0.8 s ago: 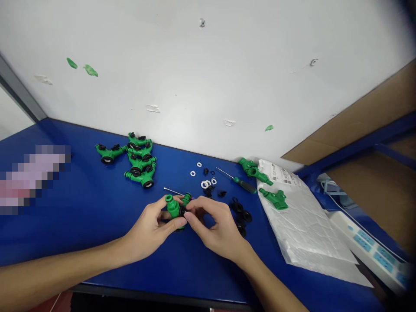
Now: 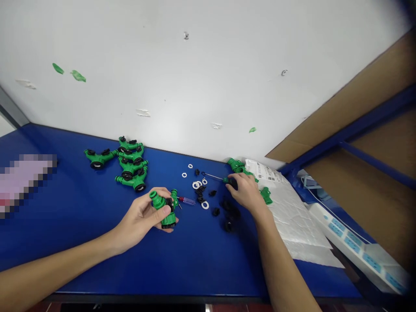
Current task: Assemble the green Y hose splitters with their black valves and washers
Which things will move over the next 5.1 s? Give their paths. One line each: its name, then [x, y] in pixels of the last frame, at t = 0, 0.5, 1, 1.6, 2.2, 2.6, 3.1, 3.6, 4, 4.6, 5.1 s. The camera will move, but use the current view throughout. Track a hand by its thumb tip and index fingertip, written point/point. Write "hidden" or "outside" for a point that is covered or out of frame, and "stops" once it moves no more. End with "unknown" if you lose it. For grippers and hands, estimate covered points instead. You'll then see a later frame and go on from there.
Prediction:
green Y hose splitter with black valves: [165, 208] [161, 195] [159, 194] [159, 195] [160, 198] [162, 199] [157, 197] stops
red and purple handled screwdriver: [182, 199] [195, 184] [206, 189] [204, 190] [204, 195] [206, 195] [202, 196] stops
left hand: [171, 205]/[170, 202] [164, 195]/[165, 192] [164, 193]/[163, 190] [165, 194]/[165, 191] [167, 199]/[168, 196] [169, 206]/[171, 201] [164, 201]/[167, 196] stops
right hand: [228, 183]/[227, 179] [204, 189]/[202, 185] [217, 194]/[214, 187] [218, 195]/[214, 189] [207, 197]/[206, 196] [208, 192]/[210, 200] [205, 196]/[205, 196] [209, 192]/[208, 195] [203, 198]/[208, 205] [205, 197]/[205, 199] [204, 202]/[203, 198]

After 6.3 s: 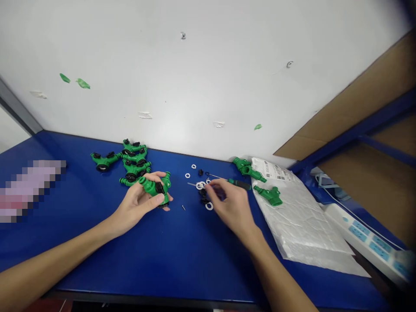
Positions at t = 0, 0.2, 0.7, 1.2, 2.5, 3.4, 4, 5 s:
green Y hose splitter with black valves: [158, 189] [160, 198] [157, 196] [161, 200] [169, 211] [167, 215] [167, 216] [162, 206]
red and purple handled screwdriver: [209, 187] [192, 197] [181, 194] stops
black valve knob: hidden hidden [220, 212] [219, 196] [181, 206] [180, 205] [180, 205] [193, 203]
left hand: [165, 195]/[164, 189] [160, 189]/[167, 196] [149, 174]/[166, 186] [153, 180]/[167, 187] [166, 210]/[169, 184] [174, 226]/[171, 185] [177, 231]/[171, 186] [159, 192]/[168, 177]
right hand: [206, 186]/[207, 190] [191, 197]/[194, 200] [220, 202]/[223, 206] [218, 202]/[215, 201] [180, 210]/[181, 215] [181, 208]/[179, 208] [176, 211]/[179, 212] [186, 202]/[185, 200]

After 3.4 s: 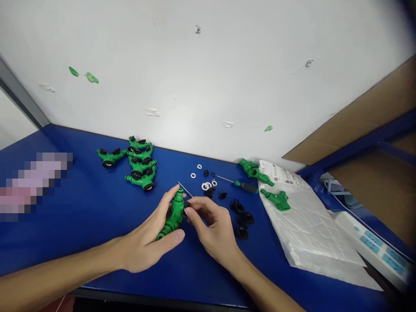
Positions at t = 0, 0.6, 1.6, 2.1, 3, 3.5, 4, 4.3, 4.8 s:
green Y hose splitter with black valves: [174, 216] [174, 217] [169, 207] [172, 213] [174, 222] [175, 220] [169, 207] [169, 209] [174, 219]
black valve knob: [187, 206] [187, 206] [199, 205] [190, 204] [184, 212] [184, 211] [178, 195] [178, 198] [184, 209]
small metal screw: hidden hidden hidden hidden hidden hidden hidden [190, 199] [195, 207]
left hand: [181, 228]/[178, 186] [184, 233]/[178, 186] [167, 193]/[175, 177] [178, 215]/[176, 183] [174, 202]/[183, 188] [174, 208]/[179, 186] [166, 189]/[176, 177] [166, 191]/[178, 180] [172, 201]/[186, 187]
right hand: [188, 209]/[186, 209] [183, 212]/[185, 213] [193, 204]/[191, 202] [188, 210]/[185, 200] [186, 218]/[179, 207] [182, 221]/[177, 205] [189, 212]/[187, 214] [196, 204]/[187, 204] [196, 209]/[195, 209]

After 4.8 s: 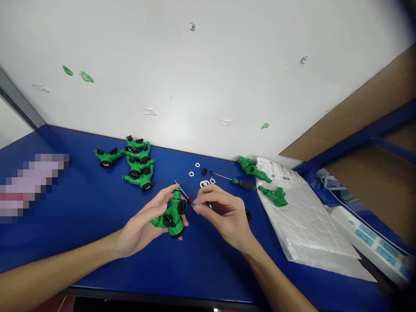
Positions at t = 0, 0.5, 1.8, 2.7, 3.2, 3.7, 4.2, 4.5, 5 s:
green Y hose splitter with black valves: [172, 217] [174, 219] [175, 220] [174, 218] [166, 200] [166, 200] stops
red and purple handled screwdriver: [189, 201] [189, 201] [189, 201] [190, 201] [214, 187] [214, 191] [211, 194] stops
black valve knob: [182, 207] [183, 210] [183, 211] [182, 208] [173, 192] stops
small metal screw: [193, 205] [188, 209] [187, 212] [185, 208] [176, 192] [175, 192] hidden hidden hidden
left hand: [169, 199]/[184, 185] [171, 204]/[185, 187] [172, 207]/[183, 187] [171, 204]/[181, 185] [166, 190]/[170, 172] [166, 190]/[169, 172] [167, 194]/[168, 174] [166, 193]/[167, 174] [165, 192]/[166, 171]
right hand: [194, 207]/[193, 206] [191, 211]/[186, 214] [190, 212]/[186, 214] [193, 201]/[193, 202] [221, 189]/[214, 184] [220, 195]/[213, 189] [217, 196]/[213, 191] [212, 198]/[208, 191] [209, 195]/[209, 195]

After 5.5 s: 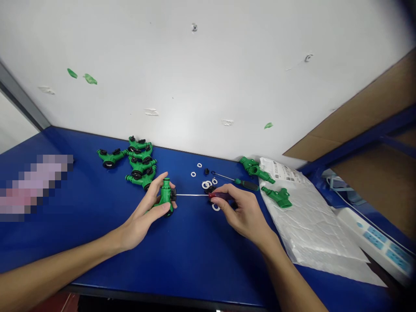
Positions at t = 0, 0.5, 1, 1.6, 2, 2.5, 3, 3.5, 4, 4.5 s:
green Y hose splitter with black valves: [165, 198] [165, 197] [167, 200] [164, 195] [166, 199] [163, 201] [163, 201] [164, 200] [161, 200] [101, 199]
red and purple handled screwdriver: [212, 196] [211, 198] [213, 200] [209, 199] [212, 203] [207, 204] [207, 203] [207, 203] [228, 191] [216, 186]
black valve knob: [174, 195] [172, 196] [175, 199] [172, 193] [174, 198] [172, 196] [172, 196] [173, 194] [173, 197] [114, 195]
left hand: [167, 197]/[169, 172] [167, 198]/[168, 172] [169, 202]/[171, 176] [165, 195]/[168, 171] [169, 202]/[171, 176] [163, 185]/[171, 174] [165, 189]/[172, 176] [163, 188]/[172, 175] [173, 213]/[172, 178] [109, 193]/[104, 185]
right hand: [211, 197]/[211, 198] [210, 198]/[211, 201] [214, 196]/[214, 200] [208, 202]/[209, 202] [212, 199]/[213, 205] [206, 201]/[206, 205] [206, 205]/[204, 203] [207, 207]/[203, 204] [226, 190]/[223, 192] [217, 186]/[216, 189]

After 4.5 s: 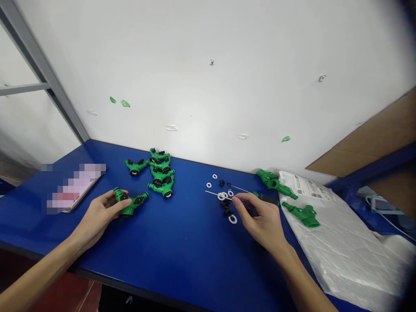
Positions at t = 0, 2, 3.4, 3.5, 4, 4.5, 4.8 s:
green Y hose splitter with black valves: [128, 203] [136, 179] stops
red and purple handled screwdriver: [233, 198] hidden [203, 200] stops
green Y hose splitter body: [303, 214] [277, 256] [187, 215] [188, 216] [191, 219] [192, 218] [192, 222]
white washer: [222, 197] [222, 197] [204, 209] [206, 208] [198, 220] [195, 222] [195, 229]
left hand: [136, 198]/[130, 191] [257, 265]/[256, 252] [188, 215]/[184, 208] [188, 218]/[186, 208] [189, 228]/[189, 213] [190, 227]/[191, 218] [191, 231]/[193, 223]
right hand: [234, 199]/[232, 201] [293, 190]/[287, 190] [205, 209]/[206, 205] [207, 206]/[207, 205] [197, 220]/[199, 216] [194, 230]/[193, 216] [190, 234]/[194, 220]

